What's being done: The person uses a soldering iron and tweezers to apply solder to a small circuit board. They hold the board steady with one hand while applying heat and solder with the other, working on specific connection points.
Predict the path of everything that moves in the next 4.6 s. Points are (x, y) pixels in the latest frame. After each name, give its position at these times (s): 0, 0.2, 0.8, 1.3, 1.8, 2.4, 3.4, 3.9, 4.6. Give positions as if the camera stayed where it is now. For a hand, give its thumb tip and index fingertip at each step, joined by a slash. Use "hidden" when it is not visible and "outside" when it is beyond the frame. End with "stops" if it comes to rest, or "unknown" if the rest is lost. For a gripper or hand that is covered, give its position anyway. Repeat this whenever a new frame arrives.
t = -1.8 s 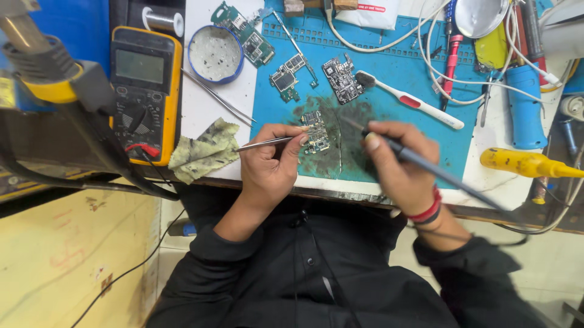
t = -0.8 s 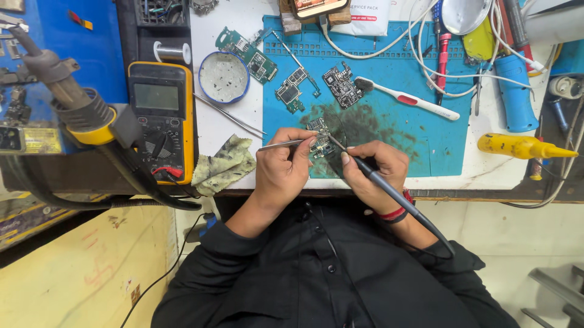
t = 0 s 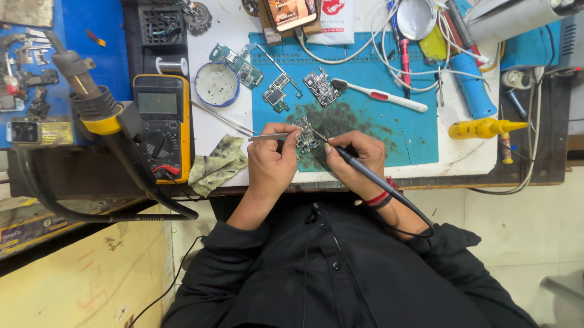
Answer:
grey soldering iron: (356, 164) (356, 162) (337, 154) (356, 157) stops
metal tweezers: (272, 137) (269, 139) (265, 144) stops
left hand: (298, 129)/(293, 130) (296, 132)/(293, 132) (292, 137)/(290, 135) stops
right hand: (330, 146)/(334, 141) (329, 143)/(333, 138) (311, 144)/(316, 119) (333, 145)/(335, 137) (330, 149)/(333, 140) (331, 142)/(333, 140) (329, 143)/(332, 140) stops

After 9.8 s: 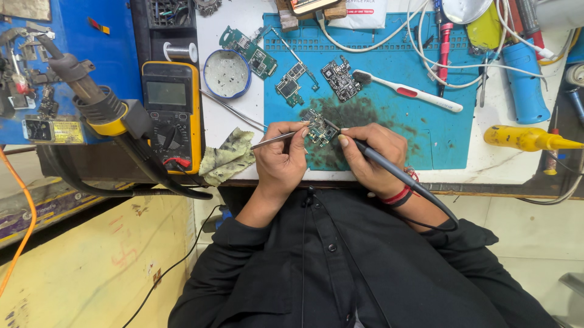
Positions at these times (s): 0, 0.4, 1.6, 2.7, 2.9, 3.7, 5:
right hand: (343, 137)/(346, 133) (340, 135)/(343, 121) (345, 146)/(346, 140) (345, 144)/(345, 139) stops

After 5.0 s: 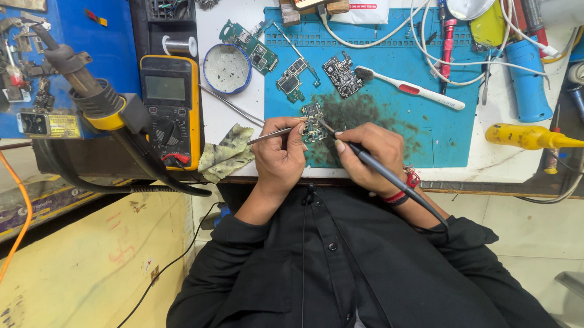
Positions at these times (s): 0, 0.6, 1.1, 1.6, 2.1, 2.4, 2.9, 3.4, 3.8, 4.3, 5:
grey soldering iron: (366, 158) (347, 153) (349, 151) (339, 149) (365, 145) (375, 147) (378, 141) (374, 143) (373, 143) (371, 147) (370, 149)
metal tweezers: (276, 134) (276, 132) (277, 132) (269, 131) (271, 133) (274, 134) (277, 146) (279, 147) (274, 143) stops
right hand: (340, 142)/(341, 135) (320, 148)/(331, 117) (328, 137)/(335, 110) (310, 143)/(324, 109) (346, 130)/(350, 108) (350, 132)/(354, 126) (348, 134)/(358, 124) (343, 134)/(352, 129) (342, 133)/(350, 128) (338, 136)/(347, 131) (337, 139)/(345, 133)

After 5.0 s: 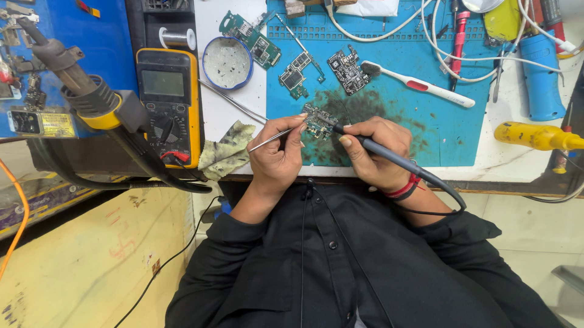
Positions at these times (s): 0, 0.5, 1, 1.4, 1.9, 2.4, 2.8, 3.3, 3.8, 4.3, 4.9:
grey soldering iron: (374, 147) (378, 145) (351, 148) (362, 159) (363, 157) (362, 157) (361, 157) (367, 159) (332, 137) (370, 129) (366, 136)
metal tweezers: (275, 138) (274, 137) (272, 132) (271, 132) (275, 133) (275, 134) (275, 135) (274, 133) (249, 125) (207, 83) (208, 82)
left hand: (302, 124)/(299, 119) (300, 124)/(297, 120) (298, 122)/(293, 116) (298, 121)/(293, 116) (302, 122)/(297, 119) (301, 122)/(297, 119) (302, 122)/(297, 120) (301, 121)/(296, 119) (268, 116)/(260, 111) (230, 68)/(221, 58) (229, 64)/(223, 55)
right hand: (341, 136)/(349, 129) (349, 131)/(357, 123) (332, 134)/(334, 114) (334, 145)/(339, 124) (342, 139)/(343, 135) (342, 140)/(343, 135) (343, 140)/(344, 135) (346, 140)/(347, 135) (313, 143)/(311, 96) (336, 126)/(358, 93) (335, 135)/(353, 105)

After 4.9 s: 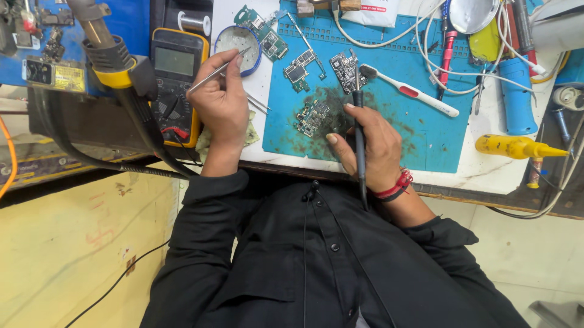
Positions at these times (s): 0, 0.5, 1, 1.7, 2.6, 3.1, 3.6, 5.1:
grey soldering iron: (360, 138) (377, 142) (380, 157) (382, 159) (380, 159) (379, 159) (383, 153) (379, 156)
metal tweezers: (216, 72) (205, 78) (268, 133) (281, 139) stops
left hand: (238, 58)/(234, 50) (229, 60)/(225, 55) (298, 124)/(294, 120) (309, 128)/(307, 125) stops
right hand: (331, 135)/(350, 108) (357, 124)/(368, 109) (359, 142)/(361, 135) (361, 141)/(363, 139) (358, 142)/(360, 140) (358, 143)/(361, 140) (367, 143)/(371, 132) (351, 138)/(357, 135)

